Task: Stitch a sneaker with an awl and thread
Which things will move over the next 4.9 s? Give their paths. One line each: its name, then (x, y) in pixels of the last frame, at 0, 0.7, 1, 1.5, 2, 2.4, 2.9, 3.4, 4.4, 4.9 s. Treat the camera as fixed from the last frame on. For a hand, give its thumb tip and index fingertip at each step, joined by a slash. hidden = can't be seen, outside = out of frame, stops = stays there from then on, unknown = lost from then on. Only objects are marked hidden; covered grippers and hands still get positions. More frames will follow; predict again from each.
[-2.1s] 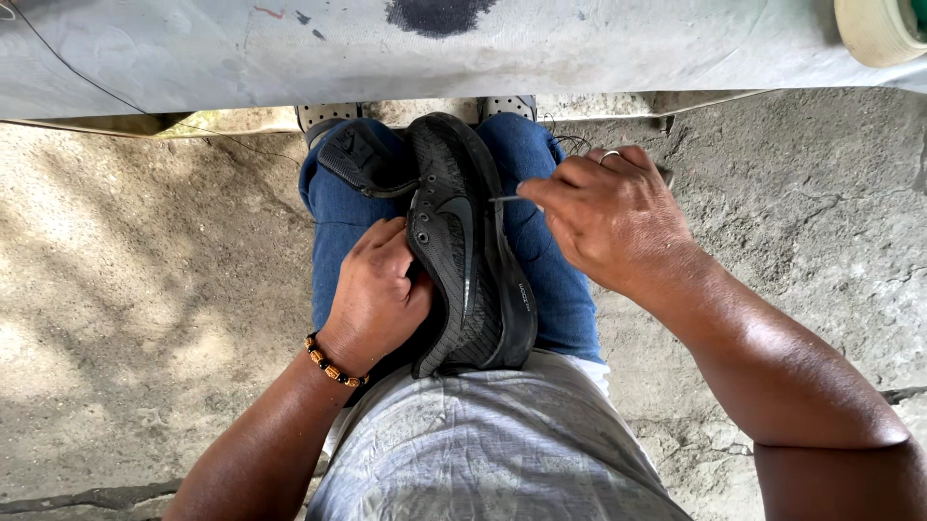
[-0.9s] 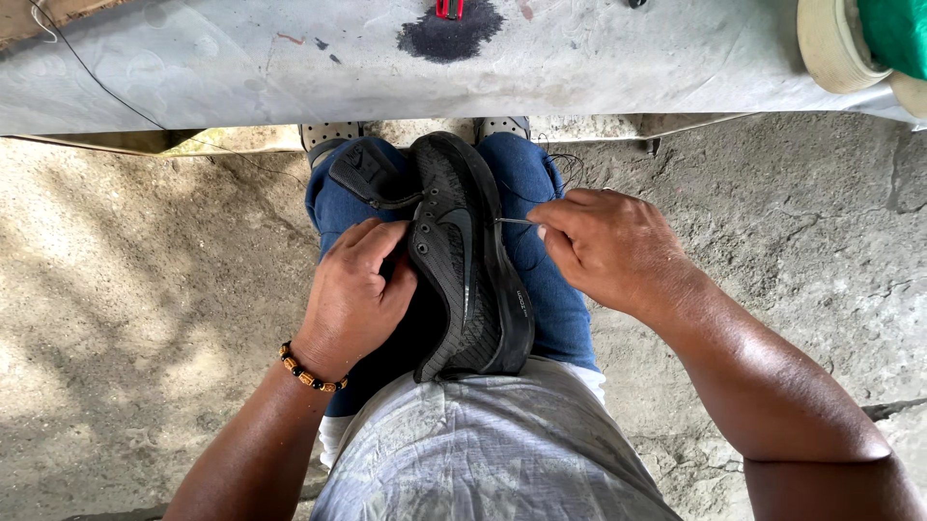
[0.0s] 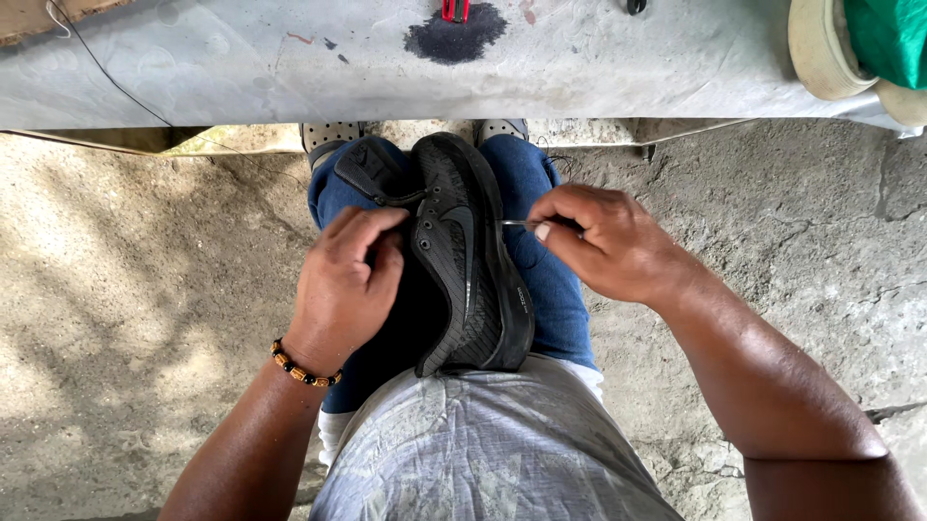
stitching awl: (530, 223) (618, 327) (571, 203) (603, 216) (583, 210) (567, 205) (547, 227) (578, 234) (558, 270) (516, 230)
black stitching thread: (533, 249) (521, 149) (566, 124) (540, 217) (513, 160) (535, 213) (514, 79) (583, 152) (519, 217) (527, 217)
left hand: (393, 241)/(408, 221) (519, 157)/(522, 157) (559, 162)/(564, 156) (540, 248)/(537, 213) (539, 194)/(548, 180) (519, 232)/(516, 213) (532, 144)/(544, 122) (580, 163)/(571, 162) (397, 259)/(390, 262) (393, 269)/(401, 248)
right hand: (540, 228)/(533, 230) (585, 366)/(553, 314) (537, 222)/(534, 205) (581, 228)/(555, 216) (495, 237)/(503, 247) (590, 227)/(561, 211) (525, 208)/(512, 208) (560, 177)/(550, 173) (532, 228)/(545, 260) (473, 250)/(507, 234)

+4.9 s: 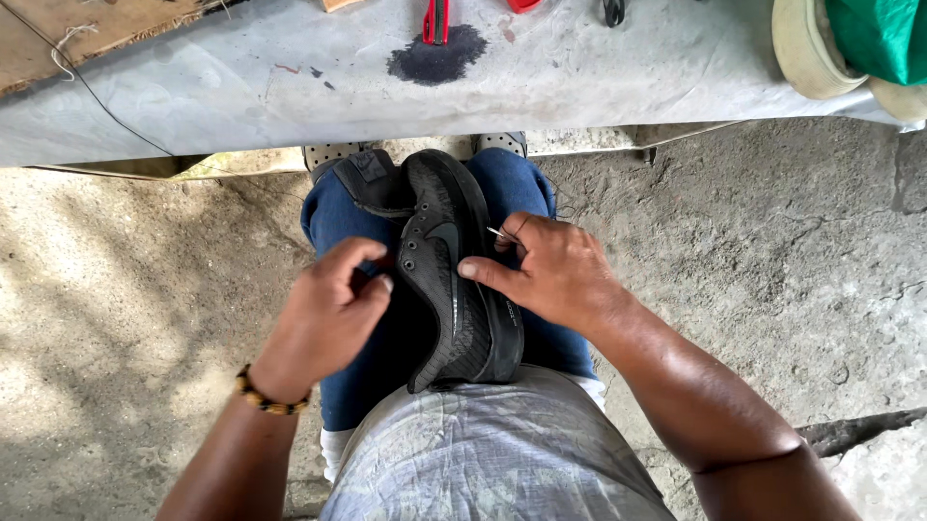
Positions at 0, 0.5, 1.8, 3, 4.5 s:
black sneaker: (453, 275) (447, 265) (443, 260) (448, 263) (441, 260)
stitching awl: (508, 240) (495, 230) (555, 262) (519, 262) (522, 266)
left hand: (388, 283)/(395, 262) (395, 258)/(378, 281) (466, 304)/(472, 271) (476, 286)/(473, 277) (461, 288)/(461, 267)
right hand: (466, 261)/(501, 244) (458, 261)/(496, 254) (565, 294)/(553, 261) (548, 286)/(515, 248) (541, 278)/(508, 250)

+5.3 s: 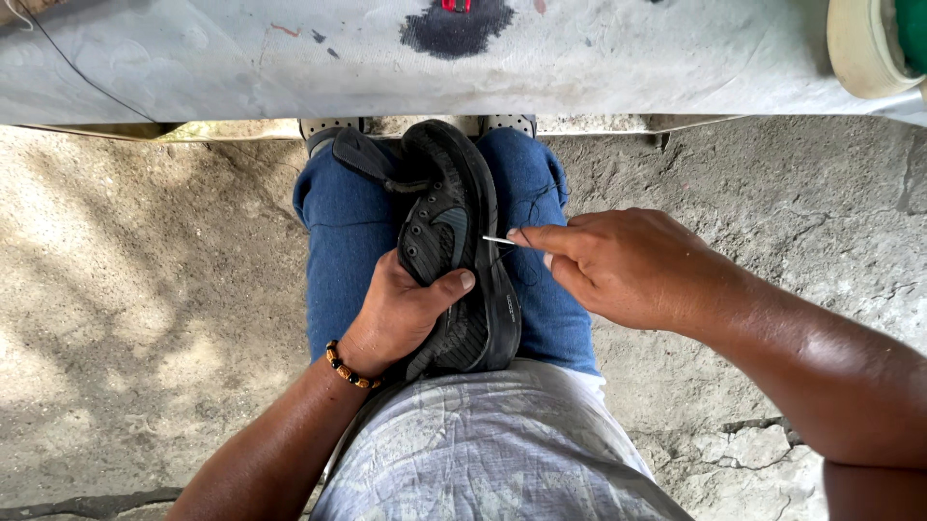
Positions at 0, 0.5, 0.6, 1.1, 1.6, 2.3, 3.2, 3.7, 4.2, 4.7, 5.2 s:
stitching awl: (513, 242) (481, 229) (480, 228) (499, 230) (517, 231) (496, 237) (509, 228) (502, 240) (616, 234) (545, 262) (549, 257)
black stitching thread: (530, 220) (530, 220) (530, 220) (530, 220) (530, 220) hidden hidden (321, 254) (541, 231) (545, 216) (541, 214)
left hand: (466, 272)/(464, 250) (464, 270)/(459, 259) (463, 267)/(459, 256) (464, 265)/(460, 257) (454, 304)/(443, 296) (408, 281)/(425, 270) (435, 258)/(440, 271) (290, 260)/(317, 222) (421, 286)/(411, 281) (419, 271)/(423, 273) (416, 279)/(413, 281)
right hand: (555, 256)/(519, 239) (534, 237)/(487, 230) (528, 235)/(484, 227) (517, 237)/(477, 222) (540, 232)/(515, 222) (505, 242)/(505, 236) (521, 254)/(527, 265) (510, 248)/(516, 272) (629, 245)/(616, 230) (565, 273)/(538, 258) (564, 266)/(542, 246)

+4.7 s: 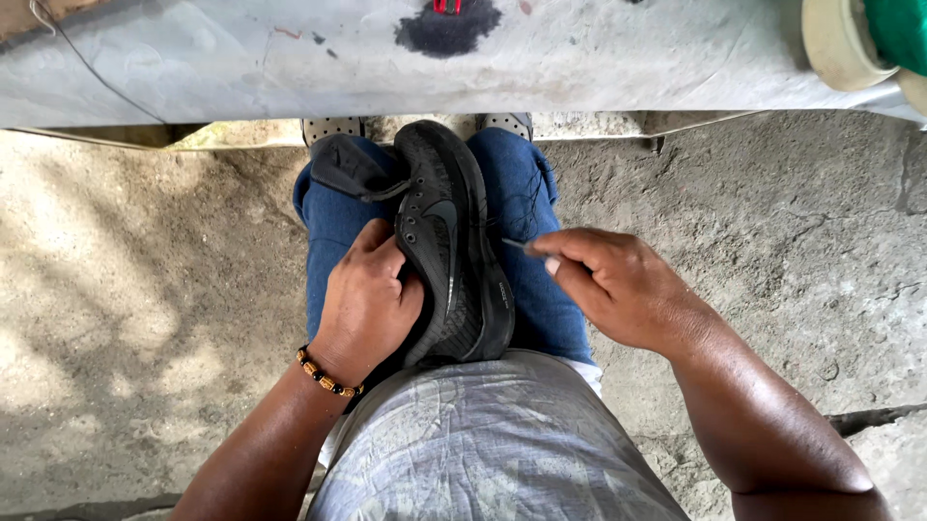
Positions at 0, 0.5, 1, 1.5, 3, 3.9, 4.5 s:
stitching awl: (533, 249) (538, 245) (526, 244) (516, 231) (520, 244) (514, 218) (521, 229)
black stitching thread: (533, 205) (529, 203) (535, 201) (539, 198) (547, 202) (538, 178) (554, 203)
left hand: (413, 263)/(417, 265) (410, 270)/(407, 273) (410, 271)/(405, 277) (407, 274)/(404, 276) (410, 274)/(401, 279) (408, 274)/(403, 274) (393, 236)/(401, 216)
right hand: (553, 259)/(527, 246) (552, 253)/(531, 234) (538, 245)/(518, 235) (529, 237)/(514, 229) (530, 245)/(521, 236) (530, 214)/(522, 216) (535, 231)/(525, 231)

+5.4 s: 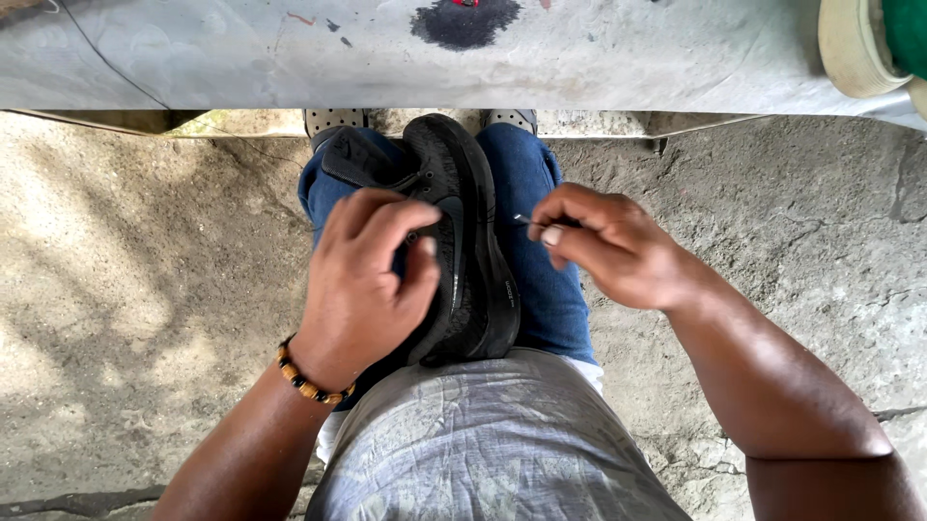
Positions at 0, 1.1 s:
stitching awl: (539, 223) (503, 201)
black stitching thread: (519, 220) (489, 203)
left hand: (417, 235)/(434, 215) (468, 198)/(474, 206)
right hand: (547, 227)/(529, 234) (532, 192)/(508, 194)

